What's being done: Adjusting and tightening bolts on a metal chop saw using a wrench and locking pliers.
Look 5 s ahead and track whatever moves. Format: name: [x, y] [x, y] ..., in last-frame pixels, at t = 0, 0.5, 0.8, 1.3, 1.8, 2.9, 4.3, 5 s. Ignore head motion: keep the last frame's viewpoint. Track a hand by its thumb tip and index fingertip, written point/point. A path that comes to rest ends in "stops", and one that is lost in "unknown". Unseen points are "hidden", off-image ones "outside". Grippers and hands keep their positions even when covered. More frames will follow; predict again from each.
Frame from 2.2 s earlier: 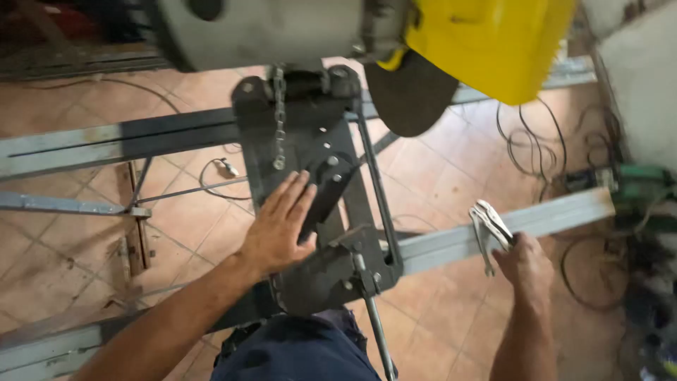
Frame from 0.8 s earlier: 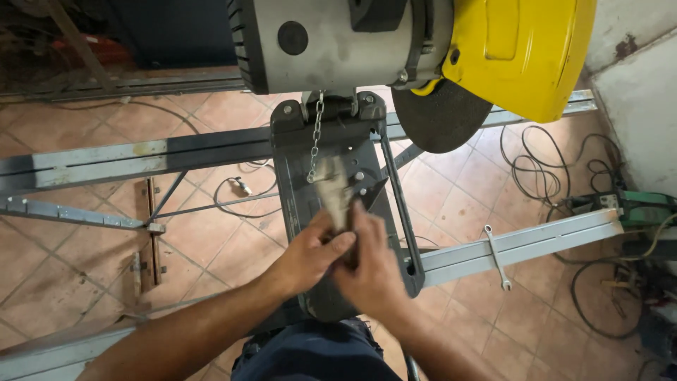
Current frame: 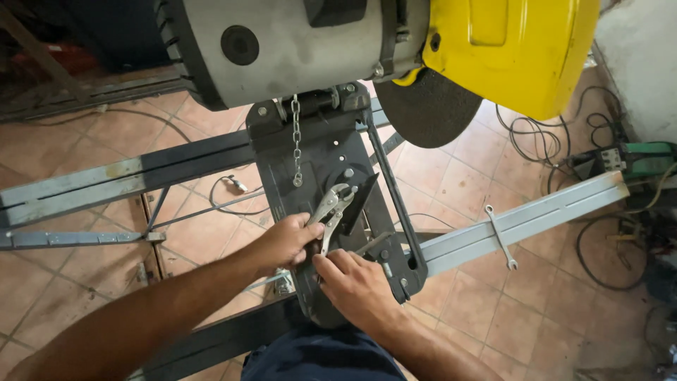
silver locking pliers: [329, 215] [333, 200] [333, 197] [339, 200] [343, 201] [348, 216] [302, 217] [323, 212]
left hand: [322, 224]/[315, 234] [315, 205]/[330, 189] [319, 200]/[337, 180] [340, 213]/[349, 183] [353, 197]/[361, 185] [343, 226]/[363, 214] [308, 202]/[330, 187] [322, 194]/[346, 195]
right hand: [323, 274]/[317, 262] [313, 263]/[325, 262] [307, 267]/[309, 248] [310, 262]/[314, 251] [318, 259]/[324, 247] [343, 235]/[363, 222] [379, 285]/[376, 269] [308, 276]/[290, 280]

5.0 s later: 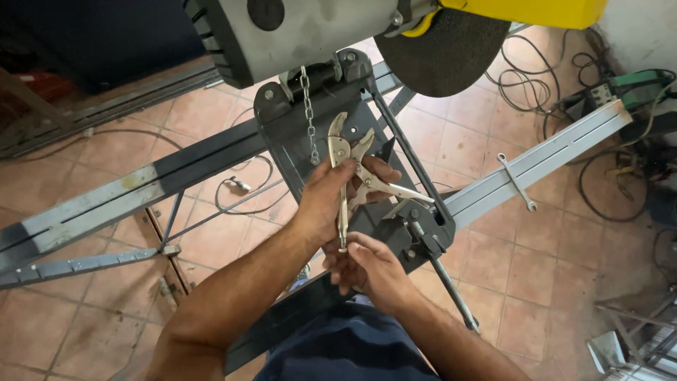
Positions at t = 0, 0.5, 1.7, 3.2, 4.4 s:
silver locking pliers: [354, 178] [336, 184] [361, 184] [401, 157] [390, 149]
left hand: [352, 158]/[375, 155] [340, 170]/[354, 176] [368, 171]/[370, 178] [404, 152]/[417, 142] [377, 155]/[379, 141]
right hand: [349, 242]/[332, 251] [377, 272]/[386, 257] [361, 201]/[330, 225] [398, 186]/[435, 139] [394, 171]/[417, 110]

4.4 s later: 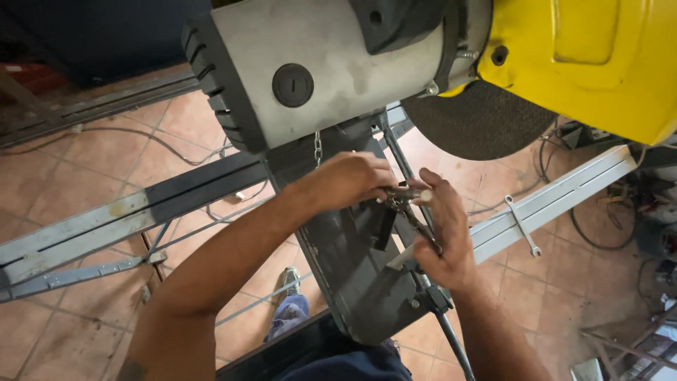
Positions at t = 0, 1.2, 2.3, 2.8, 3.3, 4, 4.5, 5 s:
silver locking pliers: [406, 205] [401, 211] [396, 215] [397, 214] [398, 212] [405, 204] stops
left hand: [389, 204]/[392, 189] [381, 263]/[380, 233] [389, 251]/[375, 232] [387, 247]/[374, 236] [377, 253]/[375, 236] [384, 251]/[376, 234] stops
right hand: [412, 235]/[442, 178] [409, 225]/[417, 213] [382, 235]/[400, 216] [398, 232]/[410, 208] [407, 235]/[405, 205] [409, 227]/[416, 197] [400, 224]/[409, 197] [399, 213]/[410, 199]

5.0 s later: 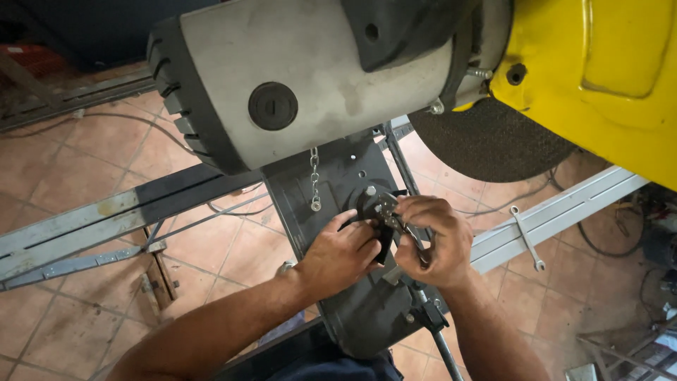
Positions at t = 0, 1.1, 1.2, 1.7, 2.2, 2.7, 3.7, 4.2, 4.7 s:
silver locking pliers: [401, 224] [400, 224] [400, 224] [400, 224] [401, 223] [388, 223] [377, 210] [388, 183] [363, 280]
left hand: [387, 265]/[375, 245] [387, 263]/[386, 234] [386, 263]/[386, 235] [386, 260]/[386, 233] [388, 265]/[383, 236] [385, 261]/[380, 229] [389, 222]/[396, 189] [404, 202]/[396, 196] [371, 287]/[382, 266]
right hand: [398, 233]/[411, 219] [397, 231]/[408, 219] [397, 231]/[408, 219] [396, 230]/[407, 218] [396, 231]/[407, 220] [372, 224]/[403, 209] [360, 197]/[389, 197] [370, 215]/[362, 150] [366, 306]/[345, 298]

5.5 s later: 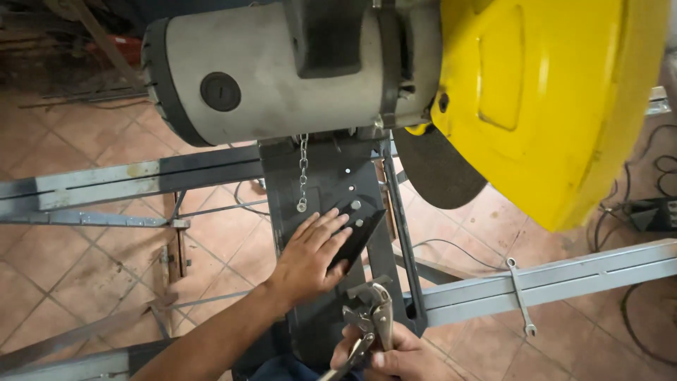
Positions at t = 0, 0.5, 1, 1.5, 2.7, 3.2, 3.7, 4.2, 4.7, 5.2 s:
silver locking pliers: [370, 320] [424, 297] [428, 298] [414, 286] [428, 254] [426, 254] [460, 270] [522, 269] [469, 208] [402, 152]
left hand: [345, 263]/[351, 229] [354, 284]/[346, 252] [346, 225]/[361, 194] [333, 218]/[347, 186] [357, 261]/[359, 222] [362, 260]/[358, 221] [359, 265]/[358, 222] [365, 258]/[361, 225] [364, 257]/[359, 223] [367, 258]/[355, 225]
right hand: [374, 359]/[344, 335] [431, 308]/[404, 287] [430, 304]/[411, 287] [418, 294]/[399, 276] [434, 253]/[417, 241] [430, 254]/[413, 244] [460, 277]/[449, 246] [522, 280]/[519, 258] [469, 224]/[467, 193] [416, 157]/[424, 140]

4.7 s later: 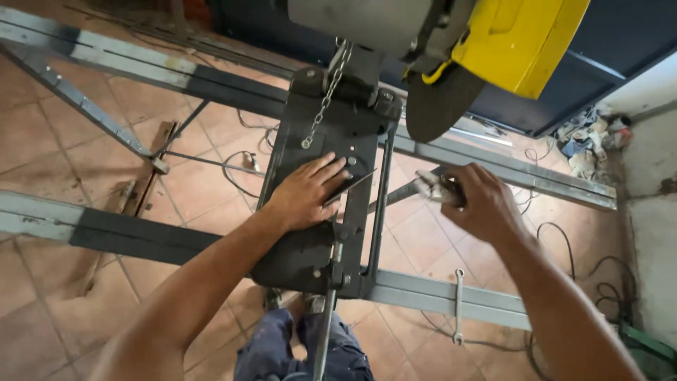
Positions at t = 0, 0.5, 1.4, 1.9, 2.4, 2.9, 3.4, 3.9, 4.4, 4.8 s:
silver locking pliers: [442, 189] [401, 141] [379, 146] [387, 147] [381, 133] [375, 138] [374, 135] [368, 135] stops
left hand: [340, 205]/[348, 172] [343, 205]/[345, 172] [343, 197]/[342, 168] [338, 151]/[337, 125] [370, 135]/[366, 134] [368, 142]/[360, 140] [361, 155]/[360, 145] [360, 142]/[350, 139] [360, 144]/[348, 142] [349, 185]/[342, 169]
right hand: [437, 205]/[445, 175] [411, 148]/[423, 138] [390, 124]/[390, 124] [430, 102]/[426, 90] [405, 123]/[394, 103] [413, 115]/[388, 112] [408, 100]/[389, 106] [374, 126]/[359, 120] [373, 115]/[354, 118] [382, 115]/[358, 122]

